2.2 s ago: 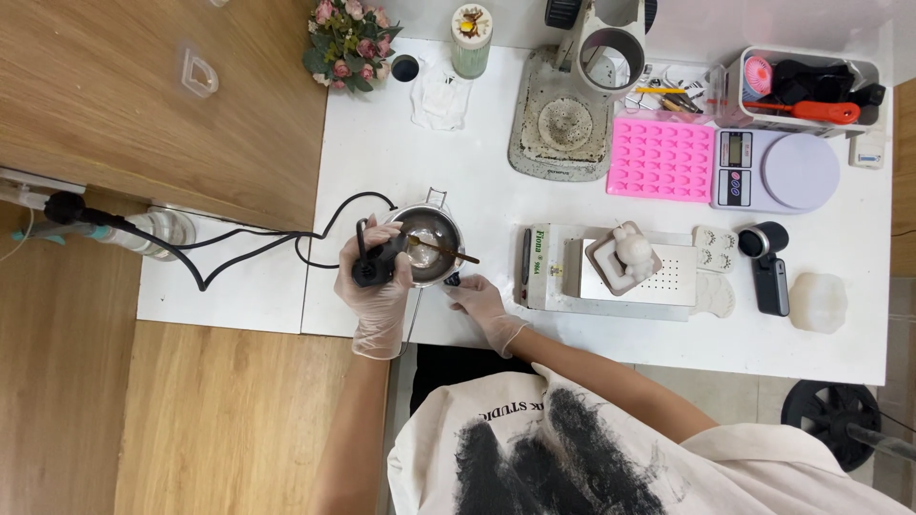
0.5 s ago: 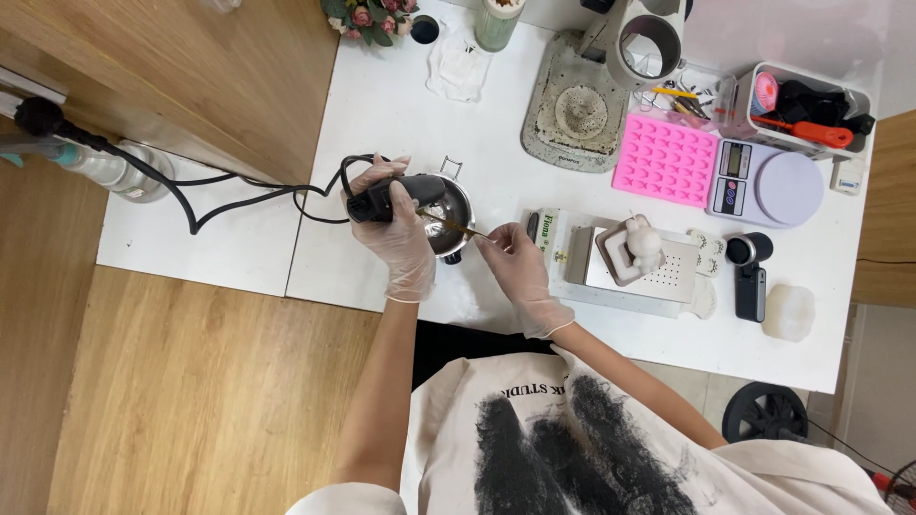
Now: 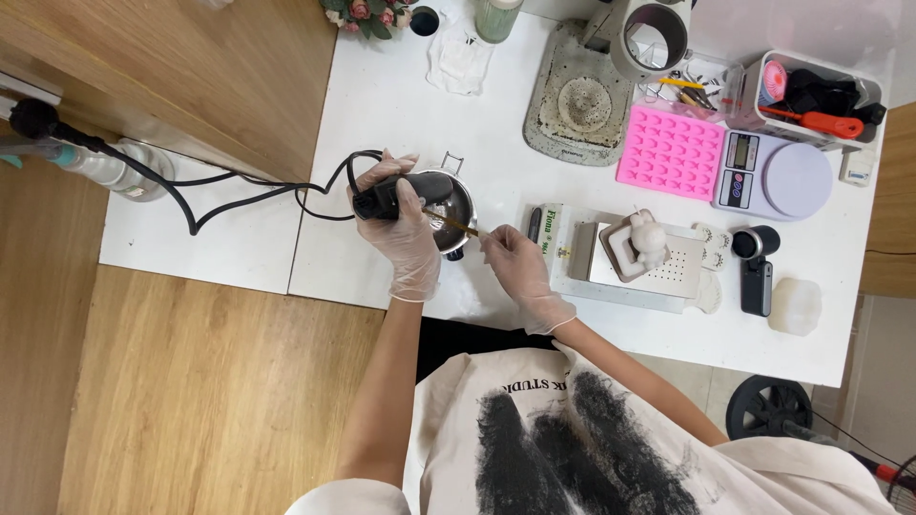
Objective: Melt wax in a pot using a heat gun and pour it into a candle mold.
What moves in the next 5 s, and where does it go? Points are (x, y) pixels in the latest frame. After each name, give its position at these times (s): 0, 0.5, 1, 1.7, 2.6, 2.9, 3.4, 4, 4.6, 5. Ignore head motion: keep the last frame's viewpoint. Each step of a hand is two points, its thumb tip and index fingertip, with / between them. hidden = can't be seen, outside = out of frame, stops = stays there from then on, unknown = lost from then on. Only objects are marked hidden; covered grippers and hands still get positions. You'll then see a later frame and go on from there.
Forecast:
black heat gun with red nozzle: (402, 195) (402, 208) (391, 212) (384, 215) (366, 218) (375, 221) (398, 220) (400, 226) (396, 216) (400, 211)
gold stirring spoon: (455, 225) (460, 227) (467, 231) (466, 242) (469, 189) (455, 186) (449, 196) (462, 196) stops
left hand: (407, 175)/(391, 170) (387, 190)/(380, 186) (362, 199)/(366, 195) (345, 205)/(352, 198) (328, 212)/(335, 203) (338, 207)/(345, 205) (379, 198)/(380, 199) (385, 201)/(385, 204) (375, 189)/(376, 189) (389, 180)/(390, 184)
right hand: (484, 238)/(488, 249) (484, 239)/(488, 252) (480, 244)/(487, 252) (472, 261)/(481, 267) (477, 183)/(476, 172) (474, 163)/(476, 158) (471, 173)/(475, 168) stops

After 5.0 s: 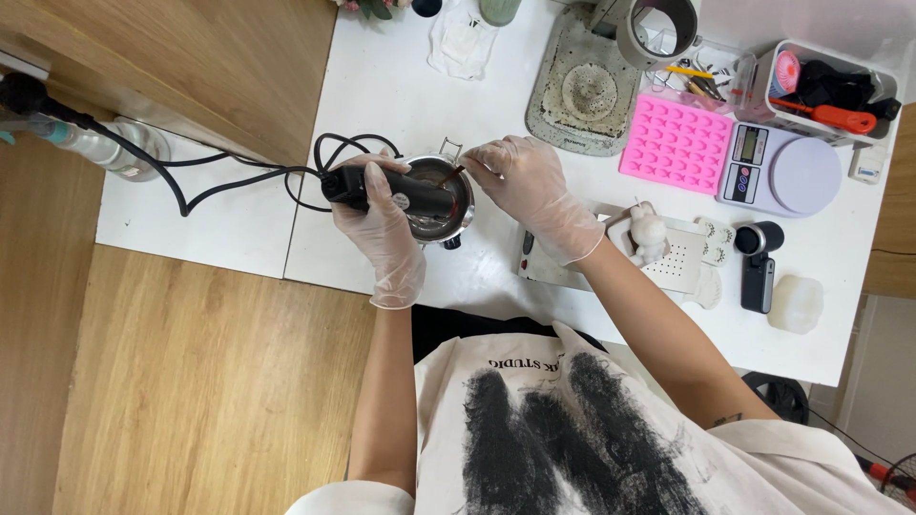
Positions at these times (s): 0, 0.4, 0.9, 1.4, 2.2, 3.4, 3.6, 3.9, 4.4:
black heat gun with red nozzle: (386, 192) (398, 189) (410, 143) (420, 133) (419, 135) (297, 315) (294, 305) stops
left hand: (376, 159)/(377, 164) (385, 158)/(385, 163) (428, 96)/(420, 108) (456, 98)/(440, 104) (454, 104)/(440, 112) (359, 280)/(328, 281) (357, 270)/(325, 268) (366, 277)/(332, 269) (373, 261)/(336, 241)
right hand: (468, 164)/(472, 160) (468, 166)/(475, 162) (468, 170)/(474, 168) (467, 173)/(472, 173) (470, 172)/(476, 170) (482, 165)/(490, 168) (477, 158)/(486, 163) stops

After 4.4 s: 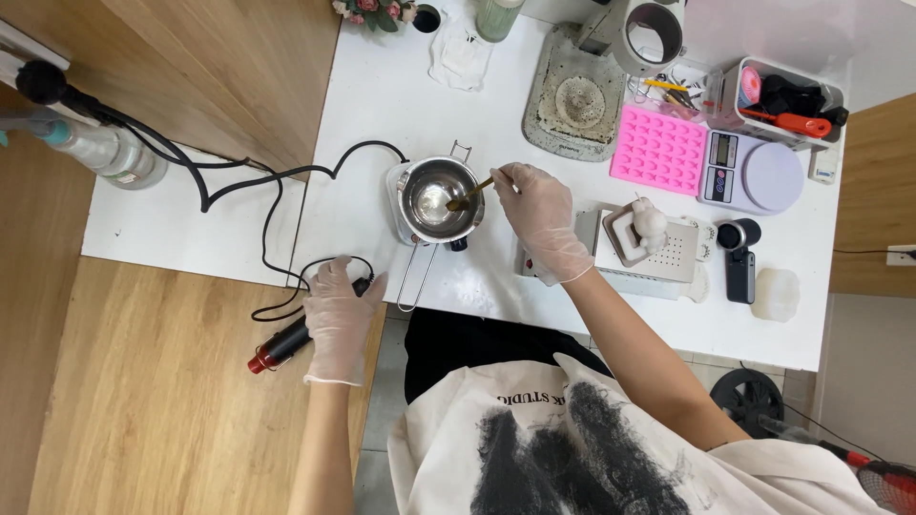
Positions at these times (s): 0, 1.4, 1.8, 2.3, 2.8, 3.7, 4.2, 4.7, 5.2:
black heat gun with red nozzle: (301, 330) (344, 330) stops
steel melting pot with wire handle: (441, 200) (432, 208) (428, 209) (439, 206) (431, 208) (433, 209) (449, 218) (523, 201) (588, 192)
gold stirring spoon: (472, 192) (427, 229) (424, 230) (432, 222) (419, 221) (421, 221) (431, 230) (501, 201) (577, 194)
small white silicone figure mold: (650, 225) (646, 226) (646, 219) (709, 219) (665, 224) (654, 232) (650, 229) (650, 236) (647, 237)
left hand: (384, 279)/(343, 260) (432, 235)/(388, 241) (415, 236)/(423, 262) (427, 228)/(422, 248) (416, 231)/(421, 264) (421, 233)/(417, 257) (434, 241)/(423, 257) (503, 230)/(488, 253) (570, 226)/(559, 248)
right hand: (495, 175)/(502, 177) (632, 213)/(672, 199) (635, 216)/(647, 205) (734, 202)/(700, 195) (670, 235)/(674, 206) (653, 253)/(658, 222) (656, 251)/(658, 219) (652, 255)/(656, 224) (645, 256)/(649, 220)

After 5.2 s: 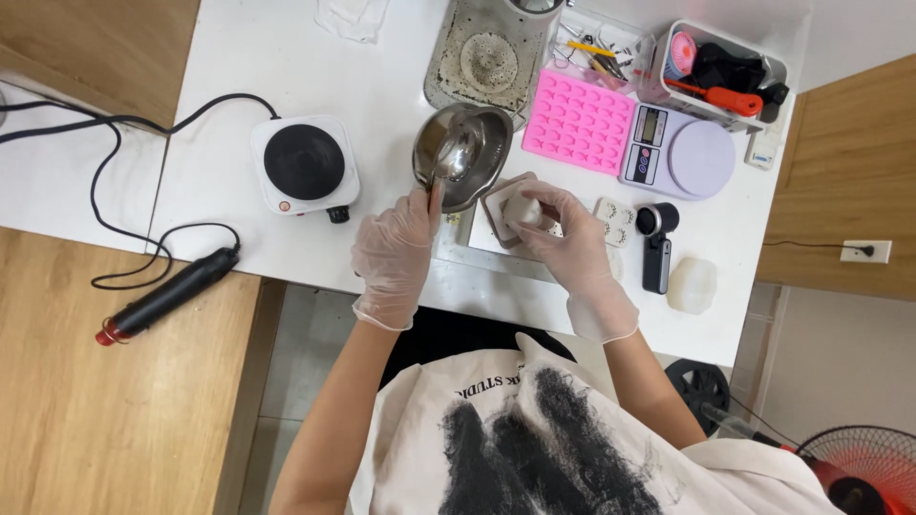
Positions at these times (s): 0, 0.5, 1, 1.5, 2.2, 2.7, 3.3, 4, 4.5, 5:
gold stirring spoon: (442, 154) (451, 162) (453, 165) (452, 188) (461, 201) (462, 205) (464, 202) (467, 206) stops
small white silicone figure mold: (522, 210) (516, 206) (524, 192) (513, 191) (508, 191) (504, 186) stops
left hand: (435, 189)/(420, 212) (444, 195)/(428, 214) (449, 195)/(434, 213) (447, 193)/(432, 228) (453, 197)/(437, 222) (455, 200)/(440, 230) (458, 198)/(438, 203) (449, 207)/(442, 205) stops
right hand: (518, 230)/(524, 192) (517, 223)/(524, 185) (530, 216)/(535, 180) (517, 213)/(520, 177) (510, 209)/(518, 176) (507, 207)/(518, 177) (501, 203)/(511, 169) stops

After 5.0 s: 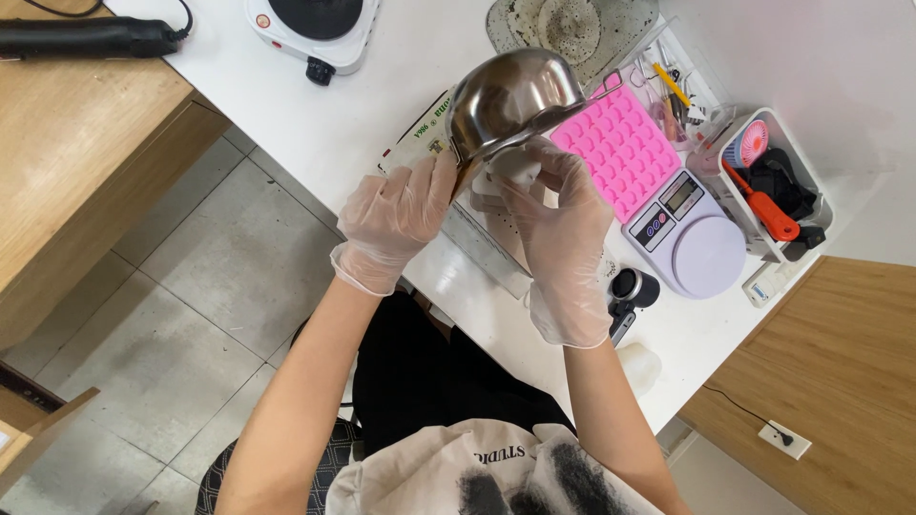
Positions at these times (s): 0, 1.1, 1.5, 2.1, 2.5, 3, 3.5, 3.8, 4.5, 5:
steel melting pot with wire handle: (517, 104) (516, 101) (517, 97) (518, 99) (523, 101) (518, 94) (428, 17) outside outside outside
gold stirring spoon: (467, 170) (464, 170) (463, 169) (464, 171) (466, 174) (465, 163) (367, 47) outside (260, 28) (290, 14)
small white silicone figure mold: (515, 166) (513, 164) (513, 161) (514, 163) (515, 165) (514, 166) (517, 165) (519, 170) (546, 182) (546, 193)
left hand: (449, 157)/(441, 147) (443, 154)/(438, 153) (443, 153)/(438, 154) (444, 153)/(439, 149) (448, 157)/(442, 151) (467, 145)/(435, 149) (380, 61)/(371, 70) (304, 30)/(316, 59) (266, 46)/(286, 84) (293, 21)/(307, 64)
right hand: (506, 181)/(530, 155) (506, 185)/(529, 152) (508, 186)/(530, 153) (506, 181)/(532, 153) (507, 184)/(528, 157) (507, 182)/(531, 156) (512, 187)/(533, 155) (510, 187)/(535, 162) (547, 201)/(543, 183) (534, 221)/(533, 190)

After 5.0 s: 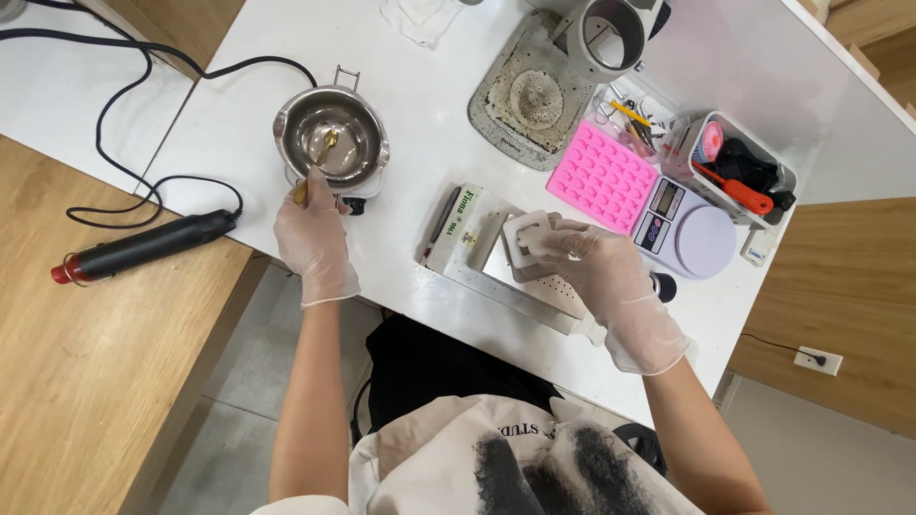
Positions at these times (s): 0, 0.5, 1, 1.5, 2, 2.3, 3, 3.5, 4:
small white silicone figure mold: (551, 243) (549, 246) (561, 239) (584, 243) (570, 246) (554, 250) (548, 244) stops
left hand: (317, 169)/(331, 192) (401, 209)/(319, 172) (533, 282)/(505, 204) (535, 278)/(519, 217) (537, 279)/(521, 216) (541, 278)/(521, 216) (536, 279)/(520, 215) stops
right hand: (548, 268)/(540, 244) (549, 267)/(548, 243) (575, 253)/(573, 235) (613, 245)/(605, 233) (578, 257)/(583, 233) (554, 274)/(558, 240) (546, 272)/(551, 233) stops

